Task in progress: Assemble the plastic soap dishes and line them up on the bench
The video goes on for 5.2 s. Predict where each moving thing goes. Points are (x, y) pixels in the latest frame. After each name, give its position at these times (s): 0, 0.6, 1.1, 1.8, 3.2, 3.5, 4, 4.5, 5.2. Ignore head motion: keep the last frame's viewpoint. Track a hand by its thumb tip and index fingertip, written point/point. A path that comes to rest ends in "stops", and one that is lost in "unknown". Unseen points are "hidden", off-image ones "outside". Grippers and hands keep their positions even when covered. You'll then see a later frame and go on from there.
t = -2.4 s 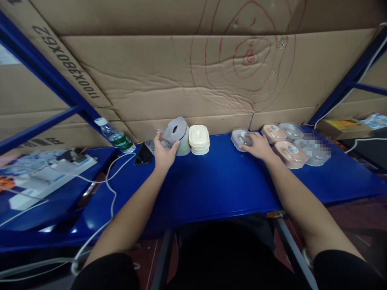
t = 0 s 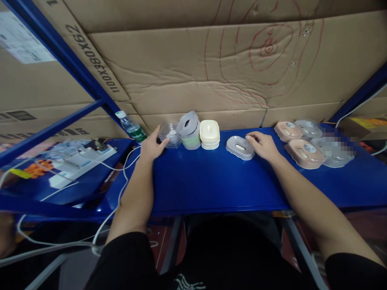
gray slotted soap dish base: (240, 148) (233, 152) (224, 160) (221, 159) (222, 148) (215, 151) (192, 159) (185, 156) (186, 157)
cream soap dish insert: hidden hidden hidden (223, 170) (223, 170) (223, 170) (223, 166) (226, 156) (210, 127)
left hand: (170, 138)/(160, 127) (204, 154)/(203, 144) (216, 173)/(217, 146) (216, 174)/(218, 147) (213, 161)/(209, 136) (203, 148)/(208, 136) (183, 154)/(182, 157) (176, 154)/(172, 161) (183, 150)/(172, 159)
right hand: (246, 137)/(245, 137) (235, 167)/(231, 146) (228, 169)/(221, 151) (225, 166)/(220, 156) (236, 142)/(230, 137) (228, 155)/(221, 142) (234, 180)/(226, 161) (238, 165)/(242, 160) (209, 136)/(214, 132)

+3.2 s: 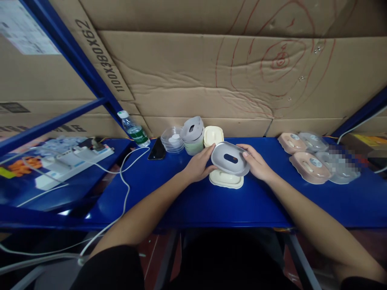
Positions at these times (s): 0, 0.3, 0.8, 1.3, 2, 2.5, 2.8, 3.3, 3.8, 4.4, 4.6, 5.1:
gray slotted soap dish base: (230, 159) (223, 162) (195, 167) (188, 163) (189, 163) (191, 164) (192, 164) (201, 163) (190, 166) stops
cream soap dish insert: (226, 180) (226, 180) (226, 176) (231, 165) (215, 134) (213, 133) (216, 136) stops
clear soap dish lid: (311, 164) (311, 164) (311, 164) (311, 164) (311, 164) (311, 164) (311, 164) (300, 165) (248, 156) (242, 159) (241, 160) (208, 149)
pink slotted soap dish base: (310, 169) (310, 169) (310, 169) (310, 169) (310, 169) (310, 169) (310, 169) (298, 170) (245, 160) (235, 171) stops
left hand: (217, 170)/(215, 143) (208, 156)/(213, 143) (184, 160)/(183, 163) (177, 159)/(173, 166) (185, 155)/(173, 164) (188, 158)/(177, 166) (186, 157)/(176, 164) (198, 158)/(185, 164) (228, 178)/(225, 160) (225, 169)/(223, 150) (228, 172)/(225, 151) unknown
right hand: (242, 152)/(235, 145) (233, 165)/(226, 150) (238, 191)/(230, 170) (244, 176)/(247, 170) (213, 143)/(219, 139) (214, 149)/(217, 137) (243, 143)/(246, 136) (271, 154)/(280, 143) (247, 173)/(243, 147) (241, 167)/(238, 151) (245, 151)/(241, 148) (234, 163)/(232, 144)

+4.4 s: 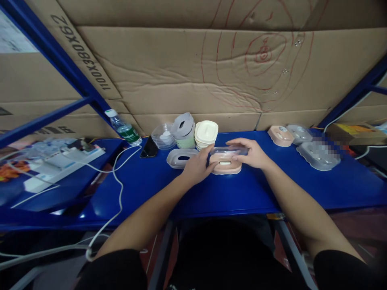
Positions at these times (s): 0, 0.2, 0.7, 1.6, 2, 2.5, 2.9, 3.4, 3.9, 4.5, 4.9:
clear soap dish lid: (229, 151) (227, 152) (197, 143) (164, 134) stops
pink slotted soap dish base: (226, 164) (226, 164) (226, 164) (226, 164) (223, 164) (221, 158) (220, 159) (221, 159) (221, 156) (222, 154) (210, 139)
right hand: (230, 159)/(227, 144) (233, 144)/(230, 142) (224, 156)/(222, 139) (224, 163)/(220, 146) (228, 179)/(218, 154) (223, 172)/(217, 147) (222, 171)/(217, 149) (223, 169)/(219, 148) (225, 166)/(221, 148) (229, 159)/(225, 146) (235, 149)/(232, 128)

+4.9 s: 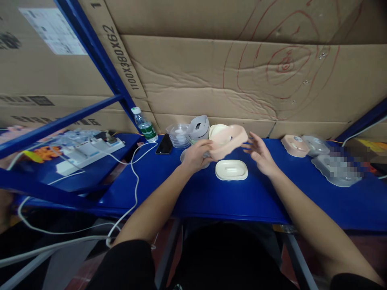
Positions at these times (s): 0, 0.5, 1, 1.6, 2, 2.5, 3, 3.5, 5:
pink slotted soap dish base: (228, 142) (175, 119) (197, 138) (196, 156) (191, 156) stops
cream soap dish insert: (232, 170) (232, 170) (232, 170) (232, 170) (233, 165) (237, 155) (225, 135) (217, 130) (220, 130)
clear soap dish lid: (296, 143) (296, 143) (296, 143) (296, 143) (296, 143) (296, 143) (296, 143) (296, 143) (284, 142)
pink slotted soap dish base: (295, 147) (295, 147) (295, 147) (295, 147) (295, 147) (295, 147) (295, 147) (295, 147) (283, 146)
left hand: (214, 158)/(211, 147) (171, 129)/(165, 121) (179, 128)/(179, 130) (181, 154)/(178, 160) (188, 142)/(178, 150) (227, 166)/(227, 157) (224, 148)/(226, 140) (224, 152)/(225, 138) (226, 165)/(228, 155)
right hand: (250, 154)/(247, 133) (240, 156)/(241, 137) (238, 157)/(239, 140) (237, 185)/(228, 161) (237, 179)/(230, 158) (240, 164)/(241, 141) (232, 135)/(235, 126) (221, 122)/(221, 119) (277, 144)/(283, 141)

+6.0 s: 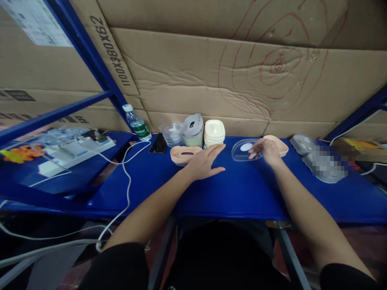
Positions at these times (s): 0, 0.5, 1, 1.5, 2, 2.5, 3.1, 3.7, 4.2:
clear soap dish lid: (247, 150) (229, 159) (230, 155) (160, 118) (171, 129) (174, 129) stops
pink slotted soap dish base: (278, 146) (278, 146) (278, 146) (278, 146) (278, 146) (273, 145) (248, 156) (236, 167) (237, 160)
left hand: (224, 169)/(226, 146) (226, 175)/(227, 147) (216, 161)/(214, 157) (157, 128)/(152, 121) (165, 135)/(157, 119) (178, 132)/(161, 115) (226, 169)/(228, 152) (228, 182)/(230, 157) (223, 165)/(227, 149)
right hand: (263, 137)/(253, 148) (241, 145)/(232, 148) (250, 139)/(237, 142) (248, 141)/(244, 142) (245, 145)/(243, 143) (267, 144)/(275, 138) (253, 164)/(247, 146) (243, 180)/(230, 158) (243, 163)/(236, 153)

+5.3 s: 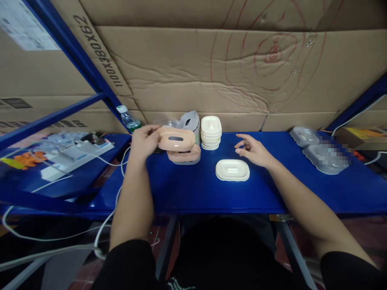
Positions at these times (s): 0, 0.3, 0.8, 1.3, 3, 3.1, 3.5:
pink slotted soap dish base: (177, 139) (183, 149) stops
cream soap dish insert: (232, 170) (232, 170) (233, 169) (229, 137) (210, 122) stops
gray-green soap dish with clear lid: (322, 158) (322, 158) (322, 158) (322, 158) (321, 153) (319, 154) (267, 150)
left hand: (159, 135)/(163, 128) (167, 142)/(171, 142) (174, 137)/(170, 142) (178, 137)/(175, 144) (219, 161)/(218, 159) (226, 170)/(225, 168) (229, 177)/(229, 173)
right hand: (235, 151)/(233, 137) (234, 165)/(230, 151) (237, 161)/(237, 160) (237, 137)/(239, 138) (309, 134)/(323, 133) (298, 141)/(311, 141) (253, 155)/(255, 137)

